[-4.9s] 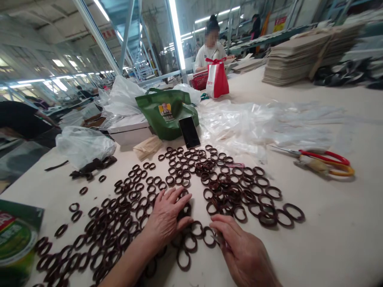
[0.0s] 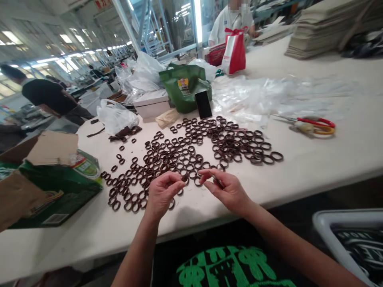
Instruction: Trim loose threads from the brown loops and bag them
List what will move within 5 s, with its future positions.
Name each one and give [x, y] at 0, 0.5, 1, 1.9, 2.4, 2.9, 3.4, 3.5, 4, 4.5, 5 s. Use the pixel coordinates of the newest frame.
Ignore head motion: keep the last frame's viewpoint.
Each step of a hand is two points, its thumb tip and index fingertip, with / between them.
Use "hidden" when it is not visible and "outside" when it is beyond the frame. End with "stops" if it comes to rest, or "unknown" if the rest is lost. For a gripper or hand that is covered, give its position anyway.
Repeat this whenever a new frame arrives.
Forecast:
small metal thread snips: [208, 179] [219, 194] [210, 200] [221, 194] [233, 195] [236, 203] [232, 204] [232, 204] [231, 205] [231, 200] [235, 204]
brown loop: [184, 179] [205, 200] [200, 196] [206, 193] [219, 203] [219, 202] [221, 206] [222, 207] [221, 204] [219, 203] [221, 212]
left hand: [184, 183]/[180, 187] [202, 205]/[199, 208] [199, 191]/[199, 193] [206, 193]/[204, 190] [220, 205]/[220, 204] [219, 204]/[217, 204] [220, 206]/[221, 207] [221, 206]/[221, 207] [221, 206]/[221, 206] [219, 206]/[220, 205] [222, 211]/[220, 215]
right hand: [205, 183]/[199, 176] [207, 205]/[206, 204] [207, 199]/[205, 201] [211, 194]/[209, 192] [221, 193]/[223, 201] [237, 203]/[238, 215] [229, 205]/[234, 212] [229, 205]/[234, 212] [230, 204]/[233, 211] [229, 202]/[233, 210] [225, 205]/[227, 207]

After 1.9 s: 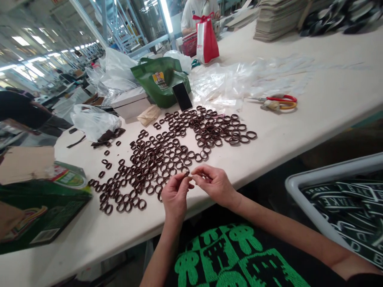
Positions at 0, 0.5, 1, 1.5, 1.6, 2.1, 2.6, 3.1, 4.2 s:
small metal thread snips: [202, 176] [213, 175] [217, 181] [214, 184] [214, 183] [214, 184] [213, 180] [217, 183] [215, 162]
brown loop: [189, 178] [203, 185] [203, 184] [205, 187] [205, 188] [205, 185] [203, 185] [205, 192] hidden
left hand: [188, 178]/[187, 176] [203, 186]/[204, 185] [202, 186]/[202, 186] [204, 187]/[205, 188] [205, 187]/[205, 188] [204, 187]/[205, 187] [203, 187]/[204, 186] [206, 191]/[205, 195] [151, 178]/[154, 177]
right hand: [193, 177]/[192, 176] [202, 175]/[206, 182] [217, 181]/[220, 192] [211, 185]/[217, 190] [212, 184]/[217, 190] [212, 183]/[217, 189] [211, 182]/[216, 189] [208, 185]/[211, 187] [206, 162]/[205, 158]

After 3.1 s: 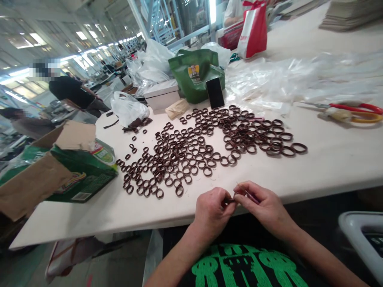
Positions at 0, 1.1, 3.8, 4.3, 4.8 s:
small metal thread snips: [247, 195] [247, 171] hidden hidden [222, 191]
brown loop: hidden hidden [137, 165] [207, 184] [210, 196]
left hand: [231, 200]/[230, 204] [172, 171]/[175, 171] [139, 166]/[143, 168] [206, 191]/[207, 193] [208, 200]/[207, 193]
right hand: [235, 194]/[237, 197] [236, 169]/[235, 164] unknown

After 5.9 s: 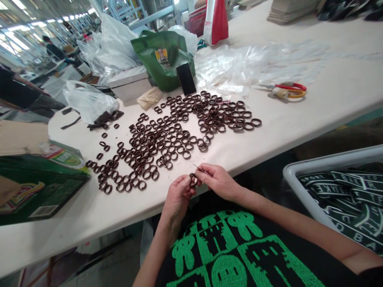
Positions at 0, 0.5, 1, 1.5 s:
right hand: [195, 173]/[198, 181] [198, 176]/[200, 183] [199, 178]/[202, 185] [204, 171]/[210, 181]

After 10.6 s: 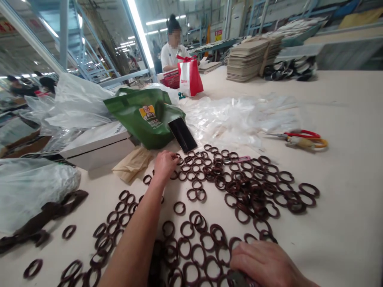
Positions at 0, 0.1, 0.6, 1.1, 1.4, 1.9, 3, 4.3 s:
small metal thread snips: hidden [239, 283] [237, 286] outside outside outside outside hidden
brown loop: [178, 159] [174, 162] [140, 213] outside outside outside hidden hidden
left hand: [176, 159]/[177, 159] [171, 161]/[172, 162] [142, 212]/[136, 211] outside outside unknown

